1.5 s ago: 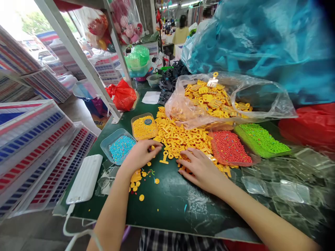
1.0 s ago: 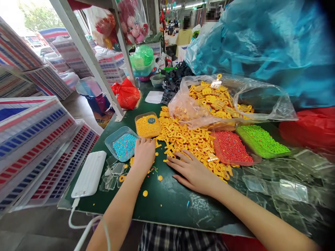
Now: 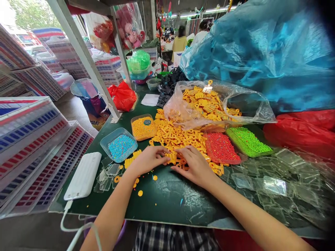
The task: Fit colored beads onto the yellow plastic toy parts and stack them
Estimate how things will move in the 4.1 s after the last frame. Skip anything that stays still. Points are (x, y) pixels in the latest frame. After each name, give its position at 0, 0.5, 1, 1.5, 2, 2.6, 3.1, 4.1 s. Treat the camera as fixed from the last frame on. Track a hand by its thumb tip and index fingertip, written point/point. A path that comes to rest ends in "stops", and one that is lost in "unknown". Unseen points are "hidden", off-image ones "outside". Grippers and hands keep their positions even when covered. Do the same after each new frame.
yellow plastic toy part with ring handle: (172, 158) (170, 168) (168, 174) (162, 172) (166, 171) (165, 168) stops
left hand: (171, 159)/(171, 157) (162, 156)/(170, 160) (162, 167)/(158, 167) (158, 165)/(156, 170) (169, 166)/(165, 164) (120, 130)/(121, 130) (135, 150)/(130, 150) (171, 162)/(169, 164)
right hand: (172, 165)/(172, 153) (173, 168)/(169, 164) (171, 180)/(176, 179) (164, 178)/(164, 165) (168, 171)/(170, 165) stops

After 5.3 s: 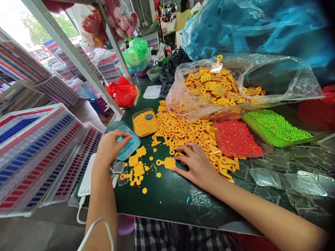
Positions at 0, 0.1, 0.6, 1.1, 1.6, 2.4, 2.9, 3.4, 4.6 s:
left hand: (135, 137)/(132, 140) (148, 139)/(148, 141) (174, 159)/(174, 158) (172, 159)/(174, 159) (168, 162)/(167, 157) (172, 161)/(174, 160) (170, 155)/(170, 155) (147, 125)/(141, 128) (172, 163)/(174, 162)

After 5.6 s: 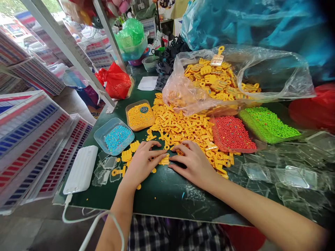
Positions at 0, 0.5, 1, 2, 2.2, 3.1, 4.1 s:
left hand: (164, 155)/(168, 152) (163, 150)/(165, 149) (167, 158)/(171, 154) (238, 133)/(231, 132) (235, 136)/(231, 133) (218, 126)/(210, 129) (165, 160)/(168, 160)
right hand: (169, 163)/(169, 162) (168, 164)/(169, 161) (168, 164)/(169, 161) (160, 201)/(174, 187) (160, 199)/(172, 185) (166, 190)/(174, 180) (168, 176)/(170, 172)

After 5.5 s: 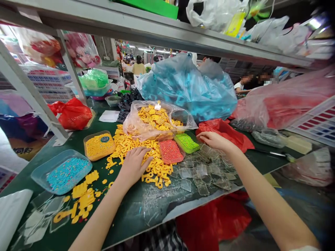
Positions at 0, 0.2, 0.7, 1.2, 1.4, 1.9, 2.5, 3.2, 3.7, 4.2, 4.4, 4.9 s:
yellow plastic toy part with ring handle: hidden hidden (117, 188) (117, 188) (117, 188) (122, 185) stops
left hand: (151, 157)/(151, 151) (134, 159)/(136, 154) (112, 159)/(117, 155) (110, 159)/(115, 156) (113, 163)/(118, 160) (122, 178)/(124, 178) (122, 180)/(126, 179) (121, 180)/(123, 181) (125, 183)/(121, 186) (123, 182)/(121, 186) (124, 182)/(122, 185) (123, 179)/(122, 182)
right hand: (199, 137)/(195, 139) (192, 142)/(192, 140) unknown

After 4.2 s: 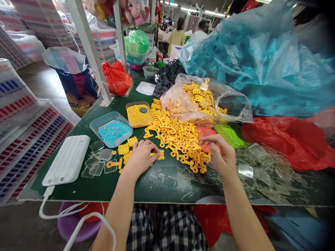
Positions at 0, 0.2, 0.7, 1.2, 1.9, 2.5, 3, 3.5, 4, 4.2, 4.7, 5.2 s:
clear plastic cover: hidden hidden hidden hidden (238, 179) (174, 152) (162, 152) (161, 152) (168, 154) (168, 156) (170, 157) (157, 143)
left hand: (160, 153)/(158, 156) (161, 153)/(159, 155) (161, 150)/(159, 153) (159, 148)/(158, 151) (162, 149)/(161, 151) (178, 164)/(176, 144) (163, 158)/(162, 147) (162, 158)/(160, 149) (171, 163)/(168, 151) (171, 163)/(169, 151) (172, 164)/(169, 152) (159, 148)/(156, 137)
right hand: (209, 142)/(198, 142) (219, 154)/(211, 154) (199, 160)/(195, 158) (195, 156)/(193, 154) (230, 178)/(227, 178) (176, 149)/(174, 156) (172, 153)/(168, 153) (170, 158)/(162, 152) (169, 158)/(167, 156) (169, 156)/(170, 160) (174, 151)/(177, 164) (178, 149)/(173, 151)

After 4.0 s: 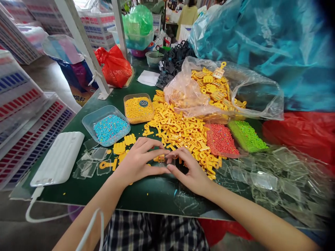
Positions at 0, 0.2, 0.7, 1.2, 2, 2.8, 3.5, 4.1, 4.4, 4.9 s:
clear plastic cover: (167, 159) (168, 161) (169, 163) (154, 145) (164, 152) (188, 179) stops
clear plastic cover: hidden hidden hidden hidden (272, 202) (247, 195) (163, 145) (162, 154) (158, 154) (159, 156)
left hand: (170, 169)/(168, 153) (170, 171)/(169, 154) (171, 172)/(169, 156) (156, 151)/(153, 138) (164, 157)/(167, 144) (187, 191)/(190, 165) (161, 148)/(163, 140) (164, 164)/(165, 149) (158, 160)/(158, 147) (157, 163)/(158, 148)
right hand: (168, 164)/(167, 160) (168, 161)/(170, 165) (175, 157)/(177, 171) (180, 153)/(174, 156) (280, 212)/(282, 204) (267, 203)/(230, 193) (161, 153)/(162, 154) (162, 149)/(164, 159) (164, 153)/(160, 148) (162, 159)/(161, 151)

